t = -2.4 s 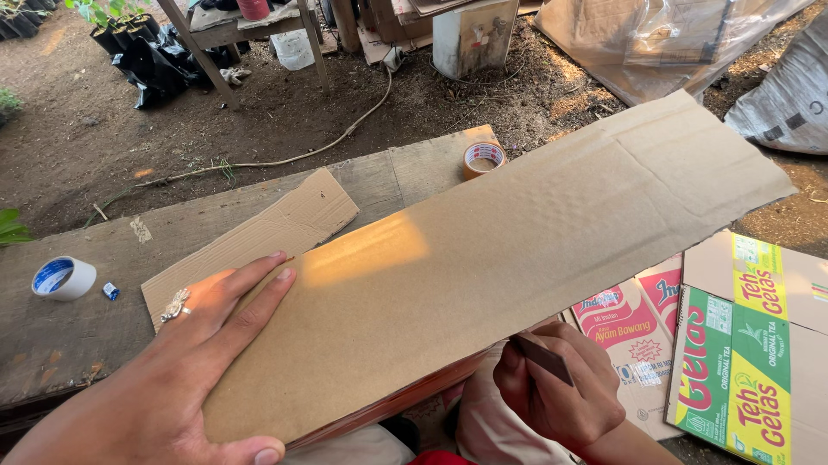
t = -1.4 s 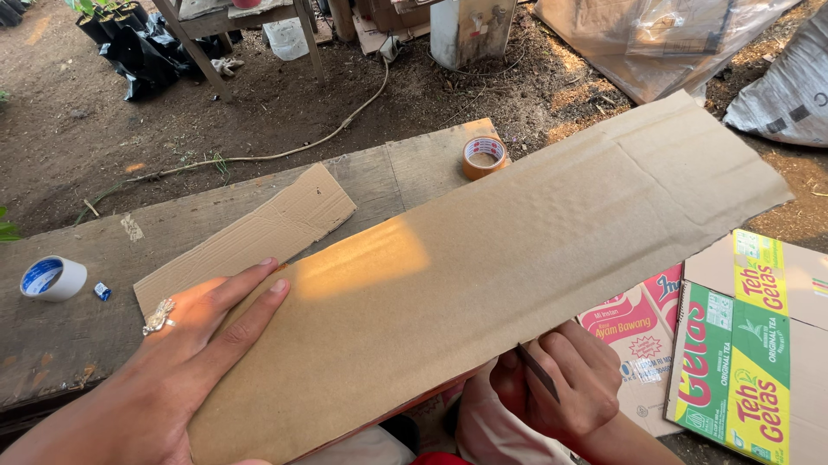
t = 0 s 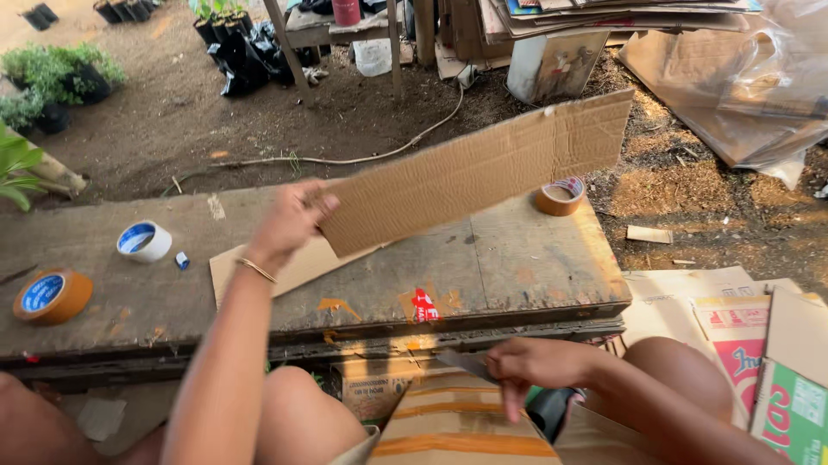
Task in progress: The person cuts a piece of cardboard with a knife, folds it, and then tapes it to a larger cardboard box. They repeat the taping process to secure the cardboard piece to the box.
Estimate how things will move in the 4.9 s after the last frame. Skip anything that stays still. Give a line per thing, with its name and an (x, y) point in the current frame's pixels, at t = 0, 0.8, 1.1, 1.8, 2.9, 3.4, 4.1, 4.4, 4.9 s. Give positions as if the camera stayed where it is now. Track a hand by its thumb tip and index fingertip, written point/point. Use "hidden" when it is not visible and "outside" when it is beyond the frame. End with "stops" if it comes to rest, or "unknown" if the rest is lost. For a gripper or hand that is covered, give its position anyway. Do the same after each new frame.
long brown cardboard strip: (476, 172) (476, 272) (471, 239) (495, 234) stops
flat steel knife: (471, 366) (488, 200) (494, 174) (485, 222) (481, 219) (481, 221) (481, 212) (482, 222) (485, 223)
left hand: (340, 200)/(345, 195) (385, 270)/(391, 257) (450, 240)/(447, 239) (461, 229)/(456, 233) (469, 225)/(470, 221) (469, 223)/(467, 222) (470, 224)/(468, 225) stops
right hand: (492, 372)/(498, 390) (491, 216)/(497, 217) (499, 193)/(506, 195) (487, 241)/(497, 249) (487, 244)/(497, 248) (487, 245)/(496, 249) (484, 240)/(495, 243) (484, 249)/(495, 250) (490, 246)/(504, 256)

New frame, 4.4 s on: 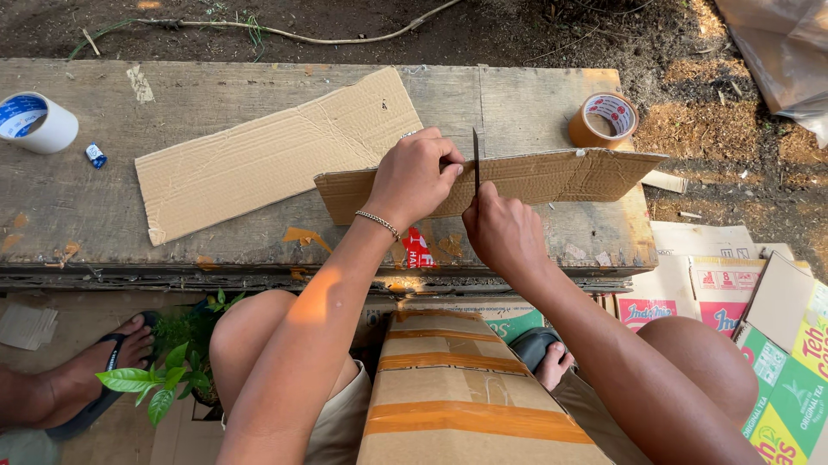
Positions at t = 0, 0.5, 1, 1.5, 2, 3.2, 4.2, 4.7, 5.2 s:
long brown cardboard strip: (492, 177) (495, 177) (502, 175) (494, 177) (494, 185) (505, 201) (502, 185) (501, 194) (496, 198)
flat steel knife: (476, 164) (480, 168) (479, 150) (478, 164) (478, 183) (492, 214) (480, 186) (479, 198) (476, 216)
left hand: (459, 168)/(457, 167) (468, 167)/(466, 168) (471, 175)/(468, 173) (469, 170)/(464, 169) (470, 172)/(466, 171) (477, 191)/(476, 189) (492, 174)/(488, 171) (490, 177)/(486, 174) (487, 181)/(482, 177)
right hand: (473, 203)/(488, 207) (482, 202)/(499, 217) (478, 181)/(493, 195) (476, 199)/(489, 208) (474, 213)/(487, 223) (498, 238)/(510, 251) (477, 197)/(488, 206) (477, 218)/(488, 228) (475, 243)/(486, 253)

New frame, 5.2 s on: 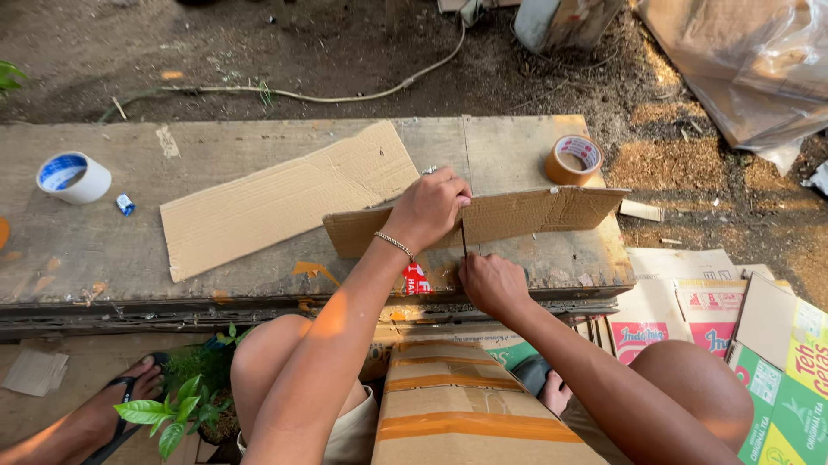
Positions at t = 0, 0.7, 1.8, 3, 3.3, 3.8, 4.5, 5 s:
long brown cardboard strip: (479, 218) (486, 225) (480, 219) (482, 219) (483, 222) (482, 222) (441, 142) (521, 107)
flat steel knife: (463, 239) (473, 240) (465, 240) (464, 239) (466, 240) (469, 264) (478, 209) (620, 122)
left hand: (469, 202)/(465, 200) (475, 218)/(458, 218) (471, 217)/(455, 204) (466, 231)/(452, 216) (464, 228)/(454, 215) (468, 231)/(457, 216) (426, 148)/(429, 147) (466, 184)/(468, 190)
right hand: (463, 264)/(475, 274) (480, 258)/(493, 270) (465, 260)/(477, 270) (464, 247)/(473, 259) (461, 249)/(474, 266) (473, 289)/(486, 298) (480, 238)/(460, 245) (601, 149)/(577, 159)

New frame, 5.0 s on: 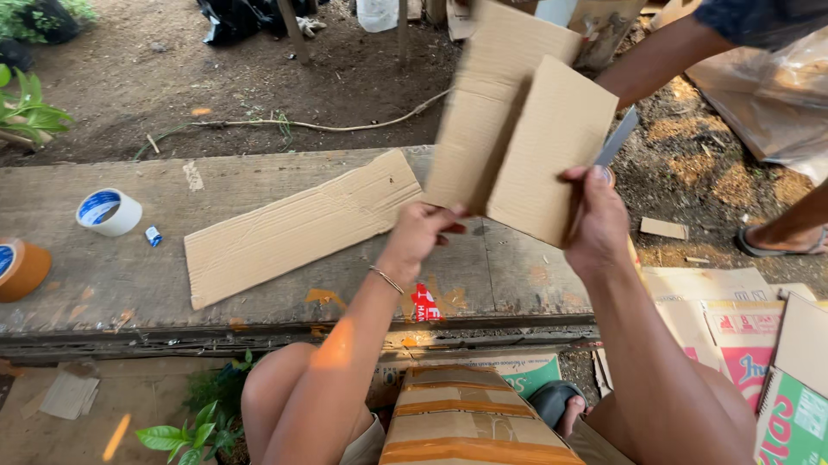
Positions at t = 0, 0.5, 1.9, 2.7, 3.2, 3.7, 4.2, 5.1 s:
long brown cardboard strip: (511, 129) (507, 169) (470, 202) (459, 186) (461, 181) (472, 192) (474, 195) (471, 165)
flat steel knife: (616, 141) (574, 147) (623, 173) (627, 175) (610, 167) (611, 157) (610, 164) (617, 158)
left hand: (459, 209)/(462, 215) (465, 206)/(472, 196) (444, 222)/(439, 227) (436, 209)/(440, 194) (432, 205)/(434, 187) (444, 212)/(445, 198) (444, 213)/(443, 200) (443, 205)/(440, 180)
right hand: (598, 170)/(572, 181) (559, 183)/(542, 198) (603, 185)/(564, 178) (590, 193)/(557, 193) (592, 185)/(558, 189) (585, 179)/(552, 190) (584, 184)/(552, 193) (580, 172)/(572, 164)

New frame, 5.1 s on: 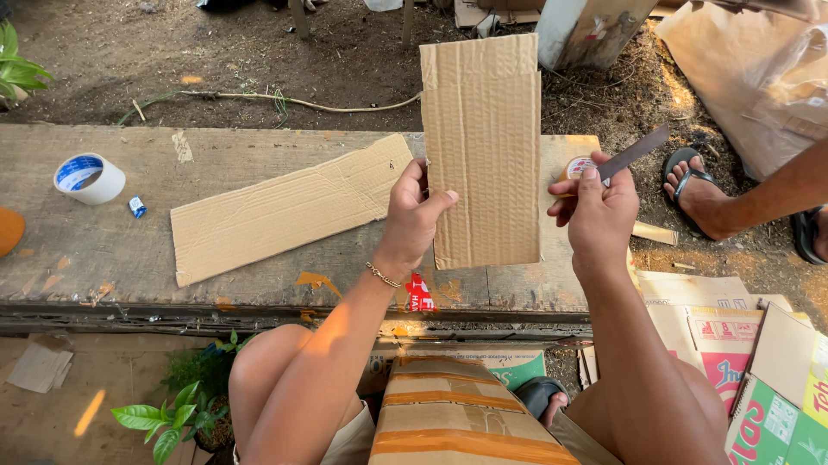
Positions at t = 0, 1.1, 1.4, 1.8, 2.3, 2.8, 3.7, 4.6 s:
long brown cardboard strip: (483, 152) (518, 211) (517, 216) (545, 192) (593, 196) (592, 204) (505, 222) (495, 214)
flat steel knife: (630, 155) (630, 164) (634, 163) (666, 173) (649, 216) (636, 201) (608, 179) (585, 173)
left hand: (451, 193)/(449, 166) (493, 205)/(488, 234) (501, 210)/(492, 235) (508, 270)/(500, 272) (526, 272)/(531, 262) (531, 289)/(529, 277) (489, 222)/(487, 212) (482, 201)/(482, 201)
right hand: (592, 167)/(583, 159) (601, 176)/(580, 179) (598, 174)/(589, 169) (634, 174)/(614, 169) (619, 185)/(610, 180) (604, 181)/(595, 180) (585, 182)/(569, 184) (565, 182)/(549, 185)

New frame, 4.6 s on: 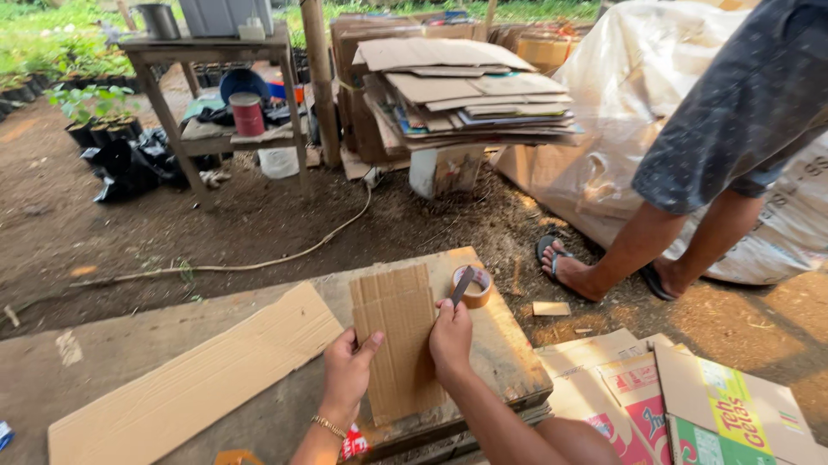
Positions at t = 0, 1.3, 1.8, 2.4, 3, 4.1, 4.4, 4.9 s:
long brown cardboard strip: (397, 342) (424, 336) (433, 320) (430, 317) (410, 339) (357, 361) stops
flat steel knife: (461, 287) (485, 274) (502, 270) (503, 264) (475, 275) (470, 292) (420, 316) (409, 319)
left hand: (380, 334)/(382, 333) (408, 343)/(392, 380) (427, 370)/(404, 398) (422, 366)/(399, 395) (389, 325)/(396, 331) (383, 340)/(370, 342) (385, 347)/(374, 349) (385, 340)/(377, 344)
right hand: (447, 298)/(436, 304) (471, 283)/(456, 289) (489, 274)/(472, 277) (486, 269)/(472, 274) (460, 277)/(447, 285) (452, 316)/(444, 322) (417, 340)/(422, 350) (403, 340)/(408, 364)

